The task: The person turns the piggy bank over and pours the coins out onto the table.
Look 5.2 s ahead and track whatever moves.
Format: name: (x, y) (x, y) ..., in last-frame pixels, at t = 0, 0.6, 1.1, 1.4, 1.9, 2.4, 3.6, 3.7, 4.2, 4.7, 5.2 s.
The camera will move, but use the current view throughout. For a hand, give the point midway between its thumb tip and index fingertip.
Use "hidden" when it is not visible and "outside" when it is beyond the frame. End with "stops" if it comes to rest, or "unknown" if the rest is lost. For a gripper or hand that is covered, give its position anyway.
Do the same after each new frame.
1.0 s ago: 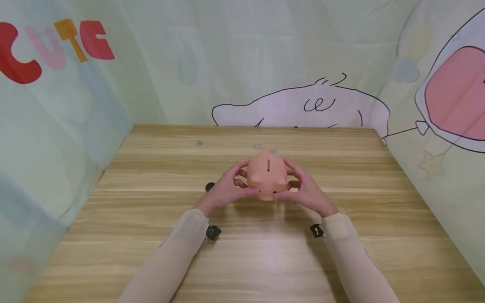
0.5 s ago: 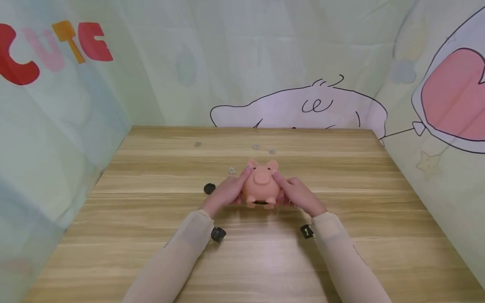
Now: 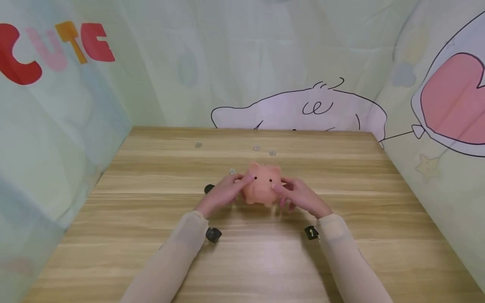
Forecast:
pink piggy bank: (262, 183) (263, 180) (264, 180) (263, 181) (262, 181) (262, 178) (263, 173) (264, 174) (263, 175) (265, 187) (266, 179)
right hand: (262, 183) (264, 183) (265, 180) (265, 182) (265, 181) (265, 179) (265, 175) (265, 174) (266, 173) (266, 180) (268, 178)

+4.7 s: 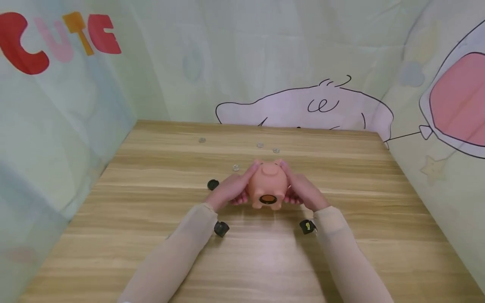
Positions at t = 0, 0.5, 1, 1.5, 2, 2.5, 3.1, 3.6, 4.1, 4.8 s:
pink piggy bank: (268, 184) (269, 176) (267, 176) (267, 171) (267, 170) (267, 170) (267, 177) (266, 175) (267, 170) (268, 171)
left hand: (245, 180) (250, 177) (250, 174) (247, 169) (247, 169) (245, 169) (247, 176) (250, 170) stops

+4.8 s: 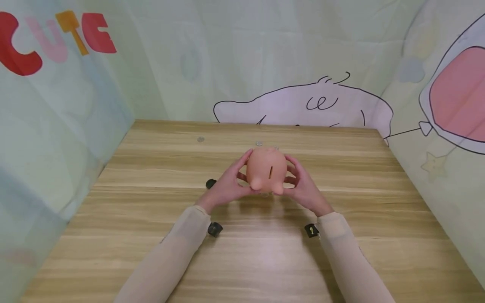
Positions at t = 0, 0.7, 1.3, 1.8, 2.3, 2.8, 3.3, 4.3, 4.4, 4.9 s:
pink piggy bank: (267, 170) (263, 182) (266, 173) (267, 170) (267, 177) (265, 179) (266, 175) (267, 170) (267, 171) (265, 176)
left hand: (248, 168) (244, 181) (249, 171) (247, 168) (249, 173) (247, 178) (248, 170) stops
right hand: (270, 172) (268, 183) (267, 173) (269, 171) (268, 175) (268, 181) (268, 172) (270, 172) (270, 172) (265, 175)

